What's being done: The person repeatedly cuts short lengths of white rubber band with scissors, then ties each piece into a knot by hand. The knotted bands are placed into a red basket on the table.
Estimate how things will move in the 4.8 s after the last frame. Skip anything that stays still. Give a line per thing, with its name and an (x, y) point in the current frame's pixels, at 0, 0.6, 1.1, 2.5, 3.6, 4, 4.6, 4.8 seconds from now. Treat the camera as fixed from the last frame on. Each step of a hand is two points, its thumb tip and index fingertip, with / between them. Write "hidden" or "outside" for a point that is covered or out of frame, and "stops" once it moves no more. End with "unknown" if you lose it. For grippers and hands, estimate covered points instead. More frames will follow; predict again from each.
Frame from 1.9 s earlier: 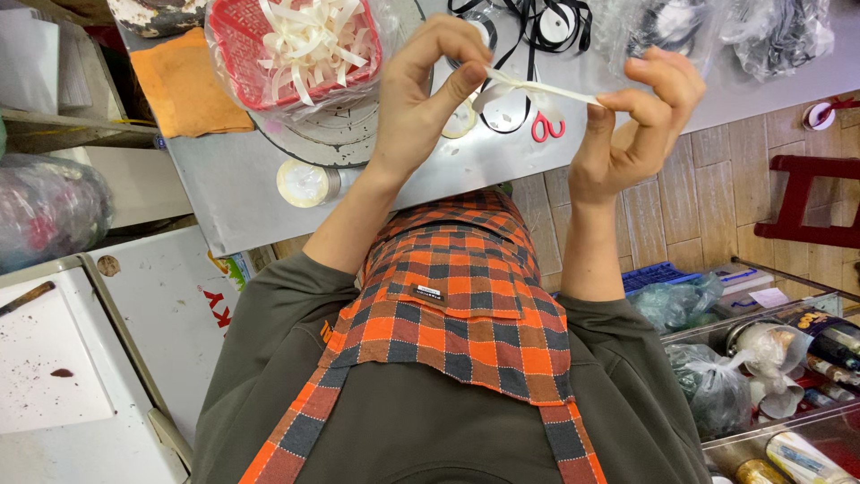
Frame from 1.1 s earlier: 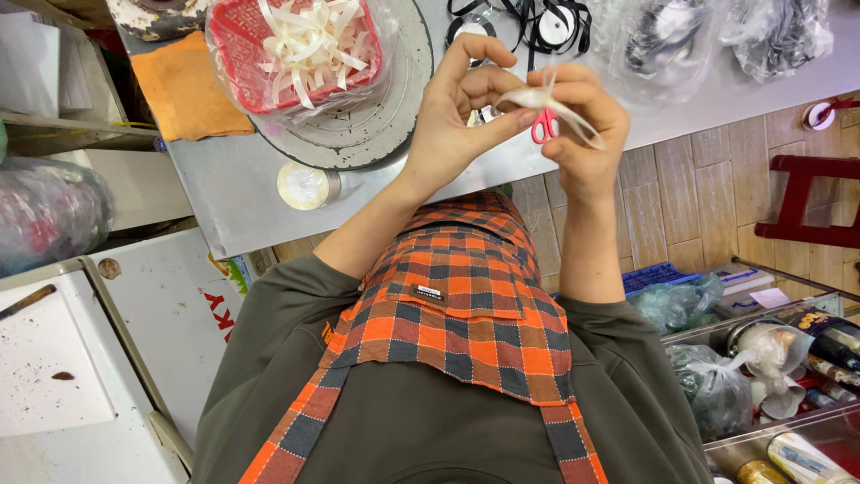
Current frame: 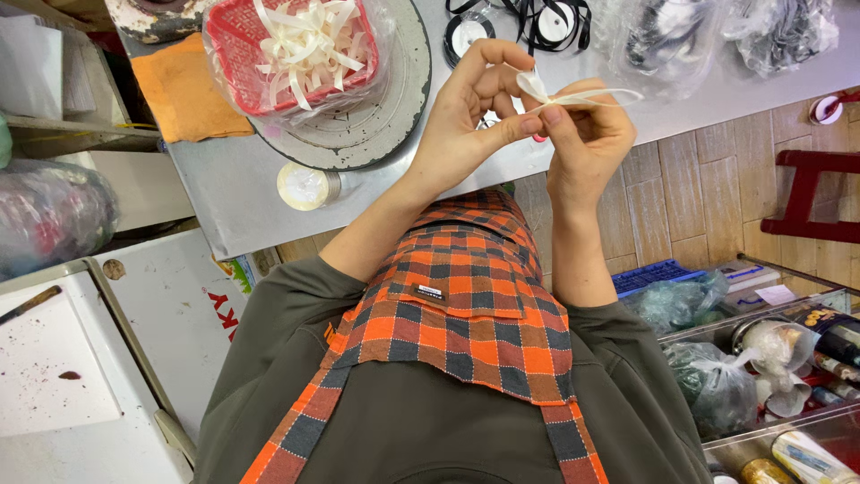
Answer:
white ribbon piece: (551, 101) (553, 115) (541, 120) (555, 113) (541, 106) stops
left hand: (540, 129)/(530, 67) (518, 101)/(547, 66) (527, 106)/(534, 93) (530, 108)/(519, 78) (521, 103)/(535, 80) (524, 103)/(534, 78) (513, 94)/(503, 94) (522, 102)/(526, 81)
right hand: (551, 107)/(555, 107) (549, 115)/(565, 120) (529, 126)/(546, 121) (582, 90)/(597, 85) (558, 97)/(562, 85) (554, 91)/(562, 78) (556, 104)/(571, 140) (560, 103)/(577, 134)

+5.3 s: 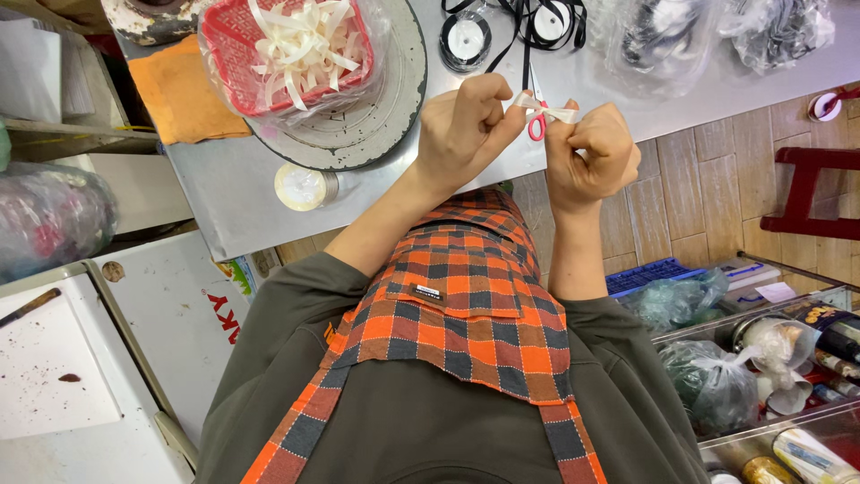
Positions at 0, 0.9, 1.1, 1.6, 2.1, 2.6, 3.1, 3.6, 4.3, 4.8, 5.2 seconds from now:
white ribbon piece: (542, 110) (535, 92) (545, 72) (477, 53) (450, 46) (460, 74) (455, 77) (299, 72) hidden hidden hidden
red-handled scissors: (539, 117) (539, 117) (539, 117) (539, 117) (484, 119) (430, 111) (426, 107) (478, 114) (428, 87) stops
white ribbon piece: hidden hidden hidden hidden hidden hidden hidden hidden (470, 54) (550, 158) (469, 89)
left hand: (521, 97)/(502, 86) (524, 108)/(516, 63) (529, 114)/(515, 63) (481, 91)/(452, 77) (464, 94)/(459, 55) (463, 117)/(472, 78) (461, 124)/(465, 78) (347, 89)/(313, 66) (456, 64)/(449, 35) (448, 84)/(449, 88) (442, 71)/(441, 65)
right hand: (562, 105)/(579, 138) (547, 100)/(552, 90) (555, 70)/(560, 65) (504, 119)/(511, 108) (512, 147)/(519, 121) (512, 174)/(484, 133) (498, 171)/(487, 142) (526, 145)/(527, 109) (466, 72)/(460, 65) (555, 99)/(548, 84) (498, 99)/(483, 98)

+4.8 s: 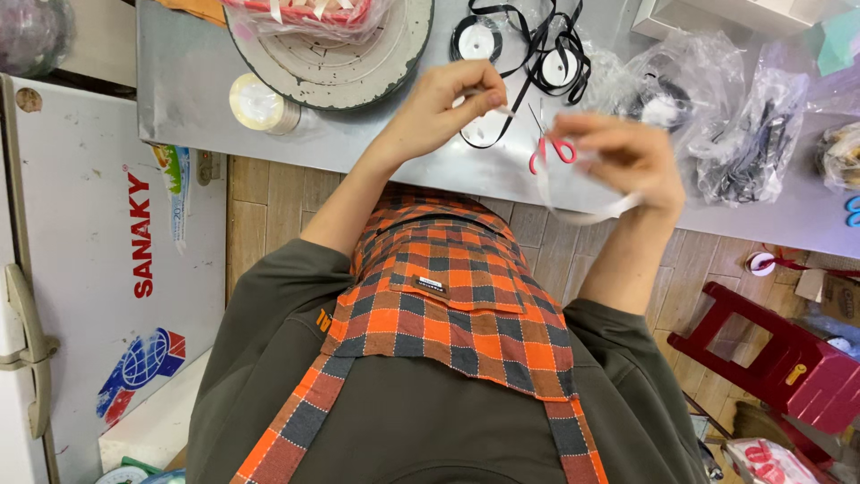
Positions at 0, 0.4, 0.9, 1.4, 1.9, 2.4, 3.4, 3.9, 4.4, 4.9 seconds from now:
white ribbon piece: (564, 212) (519, 115) (515, 102) (607, 88) (623, 105) (582, 102) (569, 122) (570, 127) (562, 121) (513, 121)
left hand: (500, 98)/(496, 102) (506, 88)/(507, 81) (455, 49)/(454, 51) (478, 62)/(484, 51) (577, 114)/(575, 115) (554, 118)/(571, 103) (538, 120)/(557, 105) (560, 131)/(581, 108) (530, 128)/(545, 110) (492, 109)/(467, 65)
right hand: (591, 160)/(592, 143) (540, 135)/(523, 125) (568, 139)/(559, 138) (644, 111)/(618, 121) (701, 101)/(658, 123) (607, 119)/(615, 101) (630, 115)/(608, 114) (586, 102)/(576, 114) (602, 112)/(591, 111) (541, 144)/(537, 122)

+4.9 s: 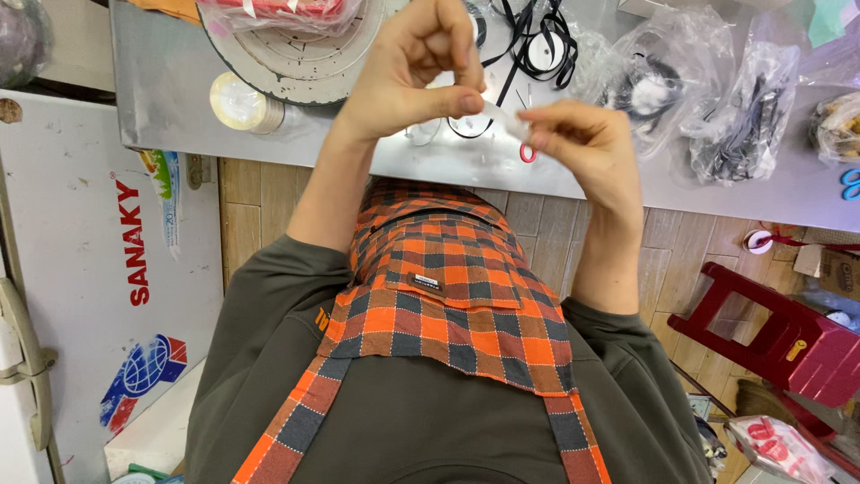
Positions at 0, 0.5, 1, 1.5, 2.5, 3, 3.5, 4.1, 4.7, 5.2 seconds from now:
white ribbon piece: (503, 118) (534, 145) (576, 138) (549, 105) (543, 121) (533, 120) (520, 130) (544, 121) (511, 96) (544, 93)
left hand: (481, 106)/(454, 62) (505, 123)/(515, 103) (521, 135)/(526, 126) (524, 112)/(539, 106) (529, 130)/(546, 110) (516, 133)/(536, 115) (512, 115)/(510, 82) (542, 120)/(541, 100) (545, 122)/(526, 48) (534, 121)/(516, 49)
right hand: (531, 140)/(527, 118) (563, 167)/(551, 164) (626, 142)/(613, 150) (570, 123)/(574, 112) (544, 121)/(537, 116) (530, 127)/(528, 116) (539, 140)/(539, 130) (546, 115)/(564, 112) (579, 116)/(587, 116) (552, 117)/(560, 82)

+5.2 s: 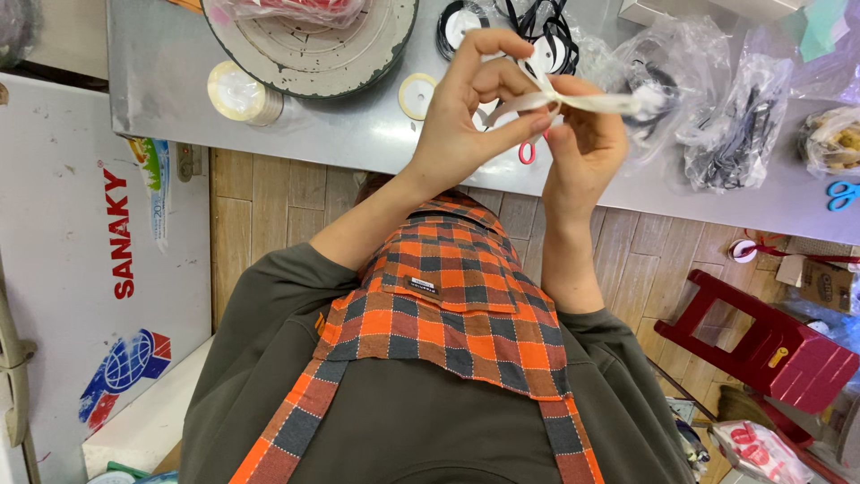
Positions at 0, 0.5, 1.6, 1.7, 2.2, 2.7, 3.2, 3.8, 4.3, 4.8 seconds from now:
white ribbon piece: (554, 97) (544, 100) (540, 96) (541, 94) (533, 103) (564, 125) (557, 124) (541, 134) (542, 132) (547, 123)
left hand: (543, 125)/(528, 51) (539, 107)/(526, 46) (533, 99)/(521, 64) (532, 100)/(531, 74) (522, 87)/(515, 64) (544, 132)/(553, 87) (524, 126)/(549, 89) (520, 123)/(542, 108) (524, 114)/(540, 97) (521, 105)/(515, 97)
right hand: (561, 121)/(570, 86) (535, 110)/(550, 86) (569, 116)/(578, 108) (576, 112)/(584, 107) (546, 126)/(557, 120) (630, 99)/(630, 89) (599, 93)/(591, 93) (554, 123)/(560, 119) (554, 126)/(566, 122) (591, 127)/(596, 109)

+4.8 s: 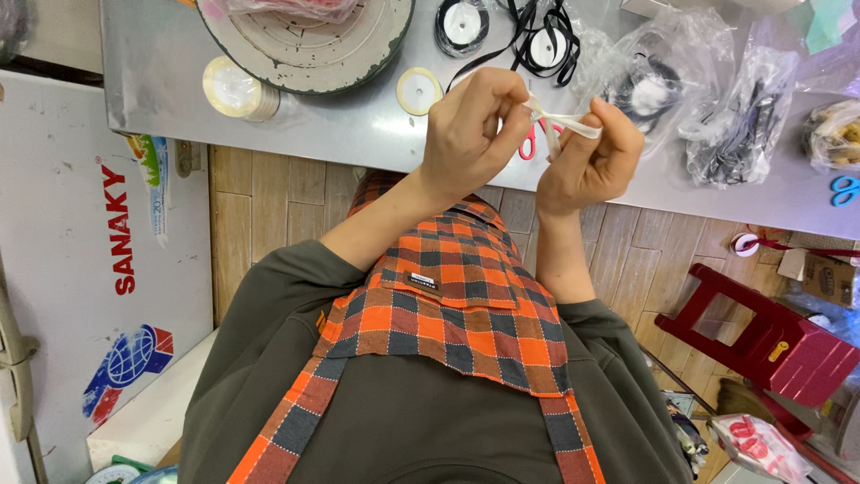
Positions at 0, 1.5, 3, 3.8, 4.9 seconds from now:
white ribbon piece: (548, 118) (549, 113) (563, 106) (547, 108) (552, 99)
left hand: (522, 99)/(517, 91) (540, 98)/(553, 83) (549, 97)/(548, 80) (523, 91)/(515, 90) (528, 112)/(523, 80)
right hand: (593, 122)/(599, 104) (565, 103)/(571, 101) (583, 99)/(610, 107) (576, 112)/(600, 147) (554, 106)/(561, 100)

